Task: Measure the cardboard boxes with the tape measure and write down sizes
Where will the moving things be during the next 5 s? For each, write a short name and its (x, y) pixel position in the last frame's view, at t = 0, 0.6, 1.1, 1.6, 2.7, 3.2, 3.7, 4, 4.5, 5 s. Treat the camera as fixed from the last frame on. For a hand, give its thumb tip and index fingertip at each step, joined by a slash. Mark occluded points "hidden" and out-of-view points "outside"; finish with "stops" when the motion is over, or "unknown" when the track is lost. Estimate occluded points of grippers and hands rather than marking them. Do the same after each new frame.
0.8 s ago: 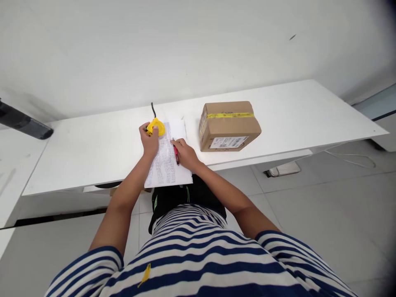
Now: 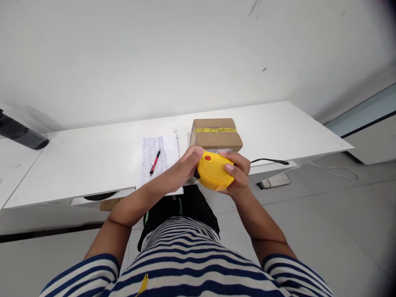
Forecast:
yellow tape measure: (215, 171) (281, 121) (252, 124) (237, 158) (231, 151) (235, 155) (238, 168) (253, 186) (275, 179) (262, 137)
cardboard box with yellow tape: (216, 135) (216, 135) (216, 135) (216, 135) (216, 135) (216, 135) (216, 135) (216, 135) (207, 138) (209, 139)
left hand: (203, 148)/(204, 158) (192, 122)/(186, 131) (204, 127)/(192, 134) (211, 96)/(204, 104) (222, 119)/(210, 124) (221, 119)/(209, 124) (247, 137)/(232, 139) (262, 155)/(242, 154) (201, 157)/(191, 131) unknown
right hand: (203, 185)/(218, 166) (283, 119)/(278, 116) (256, 123)/(256, 118) (226, 162)/(243, 155) (224, 162)/(234, 158) (223, 165)/(235, 161) (225, 176)/(243, 167) (232, 181)/(254, 180) (279, 180)/(275, 175) (265, 141)/(270, 130)

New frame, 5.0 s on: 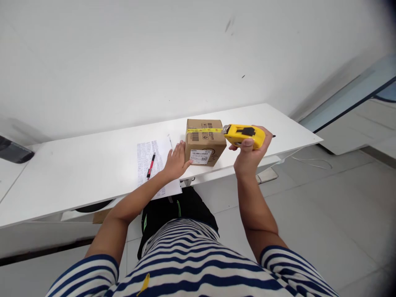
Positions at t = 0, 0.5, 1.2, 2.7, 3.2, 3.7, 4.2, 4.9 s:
yellow tape measure: (245, 135) (229, 161) (253, 132) (178, 184) (144, 181) (143, 164) (128, 157) (144, 145)
red and black pen: (151, 166) (151, 166) (151, 166) (151, 166) (151, 166) (150, 170) (149, 175) (171, 168)
right hand: (248, 139)/(251, 129) (217, 178)/(231, 147) (243, 131)/(260, 121) (172, 194)/(179, 178) (151, 195)/(147, 177) (153, 173)/(147, 166) (152, 167)/(146, 159) (159, 166)/(163, 164)

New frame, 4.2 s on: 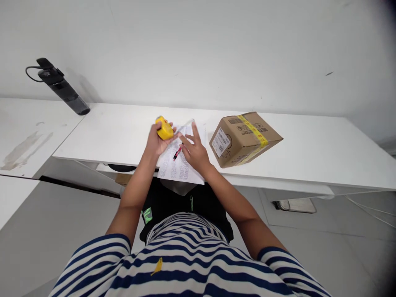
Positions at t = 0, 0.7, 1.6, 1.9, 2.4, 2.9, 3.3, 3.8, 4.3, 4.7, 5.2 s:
yellow tape measure: (164, 129) (179, 123) (181, 123) (181, 124) (181, 124) (182, 124) (182, 124) (182, 124) (182, 124) (174, 112) (225, 160)
red and black pen: (178, 152) (200, 153) (203, 148) (204, 148) (205, 148) (206, 148) (206, 149) (206, 147) (208, 148) (197, 148) (178, 139)
left hand: (163, 119)/(166, 123) (182, 115)/(181, 119) (183, 117)/(183, 120) (183, 117)/(183, 120) (183, 117)/(183, 120) (184, 116)/(184, 119) (184, 117)/(183, 119) (184, 117)/(183, 120) (185, 117)/(183, 120) (170, 104)/(175, 109) (217, 154)/(235, 148)
right hand: (183, 146)/(179, 136) (189, 147)/(192, 147) (191, 145)/(196, 153) (191, 145)/(196, 153) (193, 145)/(197, 153) (193, 145)/(199, 153) (193, 144)/(198, 153) (195, 144)/(198, 153) (195, 141)/(195, 151) (194, 144)/(192, 138) (206, 166)/(234, 153)

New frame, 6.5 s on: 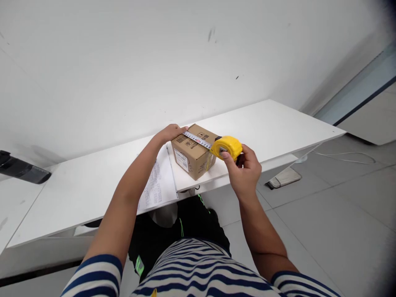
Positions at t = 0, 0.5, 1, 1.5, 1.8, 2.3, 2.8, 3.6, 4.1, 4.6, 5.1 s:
yellow tape measure: (226, 148) (222, 146) (233, 113) (209, 125) (212, 124) (217, 122) (218, 121) (186, 140) (190, 137) (185, 133) (172, 148)
cardboard box with yellow tape: (195, 152) (195, 152) (195, 152) (195, 152) (195, 152) (195, 152) (195, 152) (199, 160) (200, 158) (191, 161) (196, 167)
left hand: (190, 130)/(180, 135) (192, 130)/(178, 135) (184, 151)/(172, 162) (191, 143)/(179, 148) (190, 144)/(187, 146) (191, 145)/(186, 145) (191, 145)/(187, 144) (183, 147)/(185, 146) (184, 144)/(179, 145) (182, 151)/(178, 144) (187, 158)/(180, 149)
right hand: (221, 152)/(232, 145) (218, 153)/(229, 141) (244, 107)/(236, 108) (217, 121)/(213, 114) (218, 119)/(216, 112) (225, 119)/(224, 111) (225, 119)/(223, 112) (187, 139)/(181, 131) (191, 135)/(189, 127) (190, 131)/(189, 122) (176, 147)/(171, 139)

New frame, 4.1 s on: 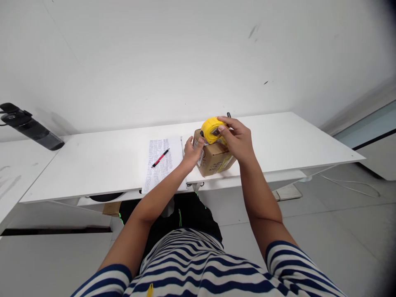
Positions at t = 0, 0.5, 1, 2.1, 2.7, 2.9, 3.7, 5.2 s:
yellow tape measure: (213, 130) (212, 123) (198, 135) (143, 134) (148, 140) (147, 137) (243, 178) (269, 136)
cardboard box with yellow tape: (215, 153) (208, 154) (211, 160) (215, 150) (219, 136) (219, 136) (217, 130) (217, 146)
left hand: (204, 135)/(195, 137) (205, 141)/(200, 134) (207, 149)/(199, 140) (148, 134)/(138, 130) (152, 140)/(142, 137) (152, 139)/(141, 136) (222, 133)/(218, 118) (198, 128)/(190, 133)
right hand: (219, 126)/(216, 119) (220, 122)/(218, 113) (204, 135)/(199, 127) (196, 159)/(196, 149) (166, 157)/(166, 158) (170, 159)/(167, 153) (256, 173)/(239, 172) (261, 140)/(276, 124)

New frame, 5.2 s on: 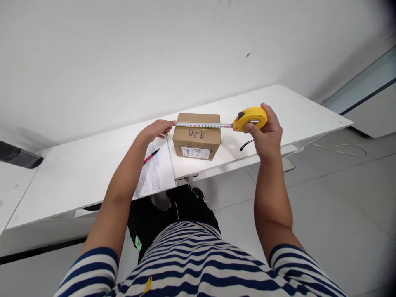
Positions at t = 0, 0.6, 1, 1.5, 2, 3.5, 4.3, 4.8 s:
yellow tape measure: (250, 120) (249, 120) (164, 163) (128, 146) (133, 148) stops
red and black pen: (151, 156) (151, 156) (149, 159) (148, 163) (150, 161) (169, 158) stops
left hand: (178, 122)/(170, 128) (171, 118)/(167, 128) (153, 154)/(159, 165) (114, 139)/(127, 143) (121, 140)/(134, 143) stops
right hand: (243, 125)/(257, 105) (244, 131)/(260, 105) (158, 174)/(160, 158) (158, 160)/(154, 154) (159, 154)/(156, 152) (156, 161)/(163, 166) (157, 159)/(165, 164) (157, 160)/(166, 164)

